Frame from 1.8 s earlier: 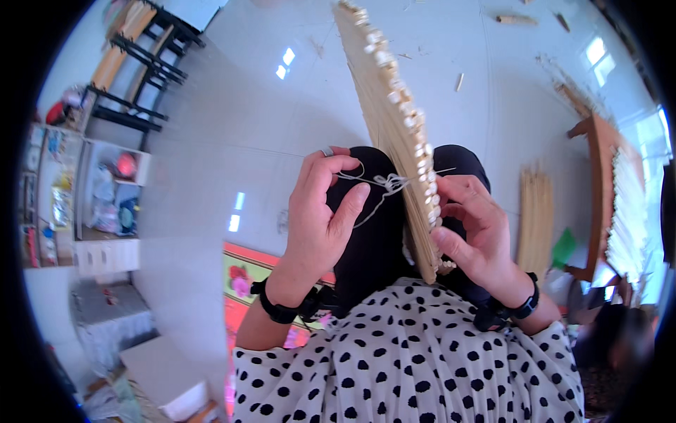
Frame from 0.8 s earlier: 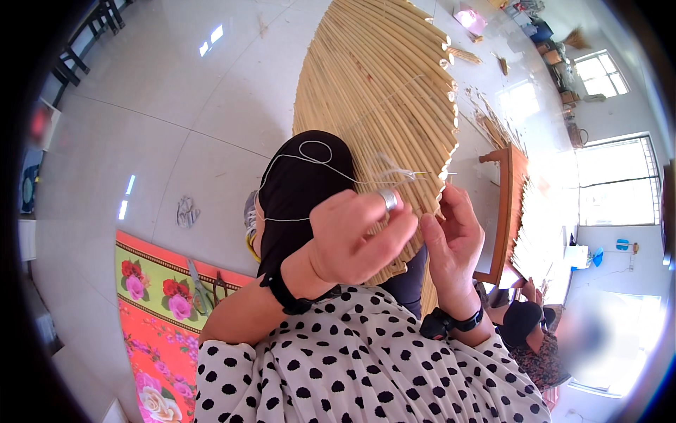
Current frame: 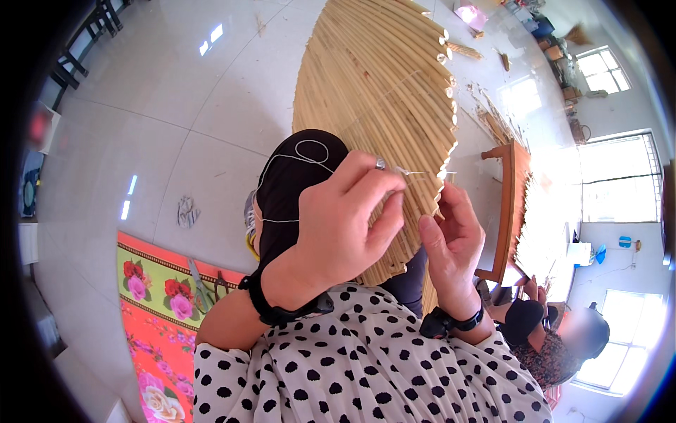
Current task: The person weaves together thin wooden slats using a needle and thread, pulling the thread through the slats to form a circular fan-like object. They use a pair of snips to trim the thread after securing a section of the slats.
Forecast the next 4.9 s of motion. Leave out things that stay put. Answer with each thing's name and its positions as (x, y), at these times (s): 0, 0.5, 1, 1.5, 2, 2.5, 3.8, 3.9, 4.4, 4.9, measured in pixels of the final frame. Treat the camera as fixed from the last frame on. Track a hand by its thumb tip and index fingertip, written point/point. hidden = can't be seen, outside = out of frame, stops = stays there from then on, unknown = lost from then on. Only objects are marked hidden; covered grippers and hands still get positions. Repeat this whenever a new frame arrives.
left hand: (398, 199)/(397, 185) (367, 221)/(369, 219) (375, 234)/(378, 236) (361, 212)/(363, 209) (370, 200)/(371, 200) (376, 205)/(377, 202) (306, 114)/(307, 93) (350, 134)/(353, 115) (205, 229)/(201, 230) (230, 299)/(228, 293)
right hand: (419, 219)/(433, 178) (420, 219)/(434, 179) (416, 212)/(434, 180) (418, 206)/(433, 194) (420, 213)/(434, 213) (413, 217)/(439, 229) (423, 189)/(438, 179) (422, 186)/(434, 178) (454, 176)/(457, 174) (446, 184)/(447, 194)

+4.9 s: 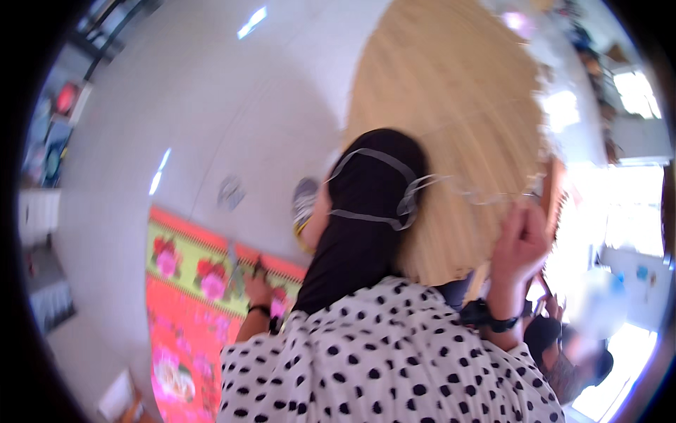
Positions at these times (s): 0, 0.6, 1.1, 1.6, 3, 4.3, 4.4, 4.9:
round woven slat mat: (454, 132) (459, 123) (461, 123) (462, 125) (461, 123) (480, 136) stops
needle with white thread: (505, 198) (505, 198) (505, 198) (504, 201) (490, 197) (486, 299) (491, 300) (483, 271)
dark red-handled snips: (259, 269) (359, 200) (454, 219) (449, 223) (450, 216) (261, 246) (265, 258) hidden
left hand: (265, 283)/(263, 277) (364, 231)/(351, 231) (441, 259)/(428, 255) (434, 268)/(415, 269) (436, 249)/(431, 250) (264, 258)/(256, 257) (268, 270)/(260, 269) (418, 263)/(438, 241)
right hand: (512, 204)/(510, 212) (497, 209)/(509, 202) (497, 205)/(508, 200) (496, 207)/(508, 200) (503, 200)/(504, 205) (472, 286)/(468, 281) (470, 290)/(469, 284) (485, 275)/(483, 262)

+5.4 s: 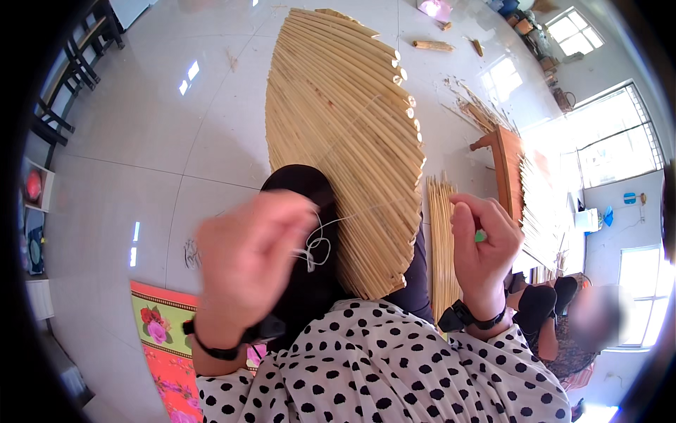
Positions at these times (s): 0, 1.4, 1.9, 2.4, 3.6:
round woven slat mat: (346, 143) (337, 134) (336, 133) (343, 133) (283, 148)
needle with white thread: (315, 227) (384, 205) (382, 207) (371, 211) (278, 260)
left hand: (279, 222)/(289, 213) (356, 224)/(367, 208) (355, 224)/(366, 208) (337, 226)/(352, 213) (266, 265)/(278, 247)
right hand: (445, 212)/(447, 203) (411, 209)/(416, 190) (410, 210)/(413, 192) (394, 215)/(404, 192) (350, 275)/(335, 228)

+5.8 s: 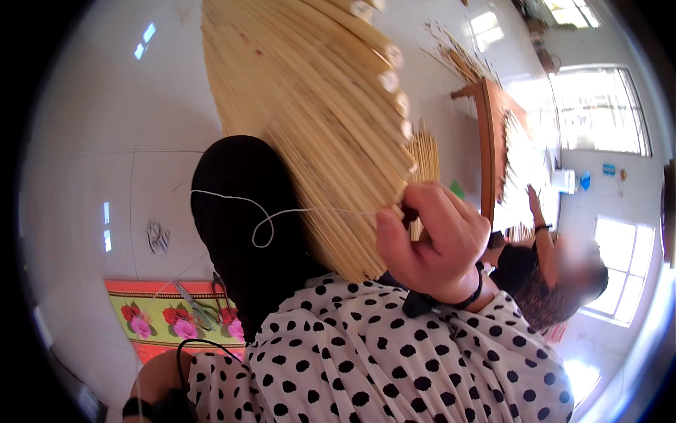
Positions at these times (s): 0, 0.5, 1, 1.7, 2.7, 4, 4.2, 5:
round woven slat mat: (312, 116) (314, 123) (290, 105) (290, 100) (292, 97) (241, 108) (243, 106) (227, 108)
needle with white thread: hidden hidden (253, 232) (352, 227) (352, 226) (251, 284) (245, 292) (247, 295)
right hand: (375, 207)/(394, 189) (361, 215)/(384, 195) (363, 222)/(381, 196) (384, 209)/(396, 192) (383, 209)/(396, 191) (313, 305)/(324, 221) (317, 303)/(328, 223) (312, 309)/(315, 237)

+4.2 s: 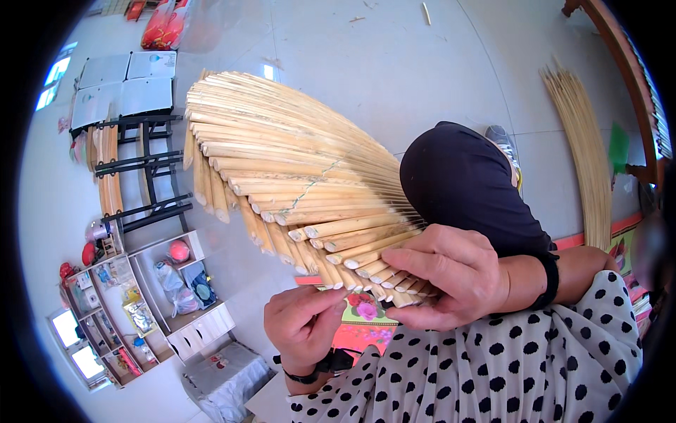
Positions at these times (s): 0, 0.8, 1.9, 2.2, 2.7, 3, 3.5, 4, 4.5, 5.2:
round woven slat mat: (308, 182) (304, 183) (308, 179) (307, 179) (302, 188) (304, 186) (275, 197) (302, 168) (302, 121) (259, 75)
left hand: (342, 297)/(340, 286) (348, 300)/(344, 293) (339, 288)/(333, 293) (345, 290)/(339, 288) (355, 273)/(343, 279) (359, 272)/(344, 279) (239, 213)/(183, 168) (243, 175)/(225, 152) (243, 148)/(227, 144) (214, 122)/(202, 129)
right hand: (395, 306)/(391, 250) (396, 308)/(385, 260) (418, 287)/(387, 256) (406, 300)/(382, 255) (399, 299)/(378, 254) (398, 289)/(378, 253) (396, 261)/(364, 235) (446, 78)/(412, 32) (440, 111)/(421, 104) (390, 51)/(372, 30)

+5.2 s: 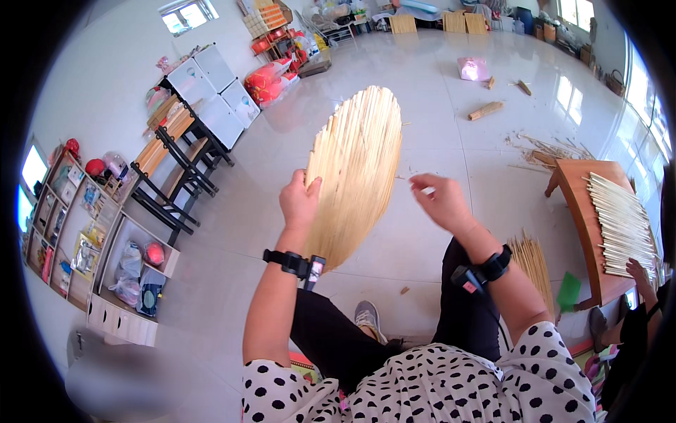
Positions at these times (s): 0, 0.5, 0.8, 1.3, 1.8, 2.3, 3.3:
round woven slat mat: (354, 174) (389, 188) (414, 218) (421, 237) (412, 231) (412, 243) (406, 235)
needle with white thread: (401, 179) (401, 179) (401, 179) (401, 179) (424, 274) (412, 273) (412, 273)
dark red-handled snips: hidden hidden hidden hidden hidden (344, 372) (311, 286)
left hand: (319, 179)/(308, 178) (381, 228)/(367, 219) (424, 313)/(415, 263) (426, 352)/(433, 311) (411, 271)/(408, 262) (334, 360)/(331, 354) (312, 287)/(318, 278)
right hand: (416, 190)/(413, 180) (403, 203)/(404, 190) (423, 227)/(434, 211) (450, 273)/(459, 275) (440, 276)/(449, 278) (458, 264)/(459, 269) (439, 271)/(448, 275)

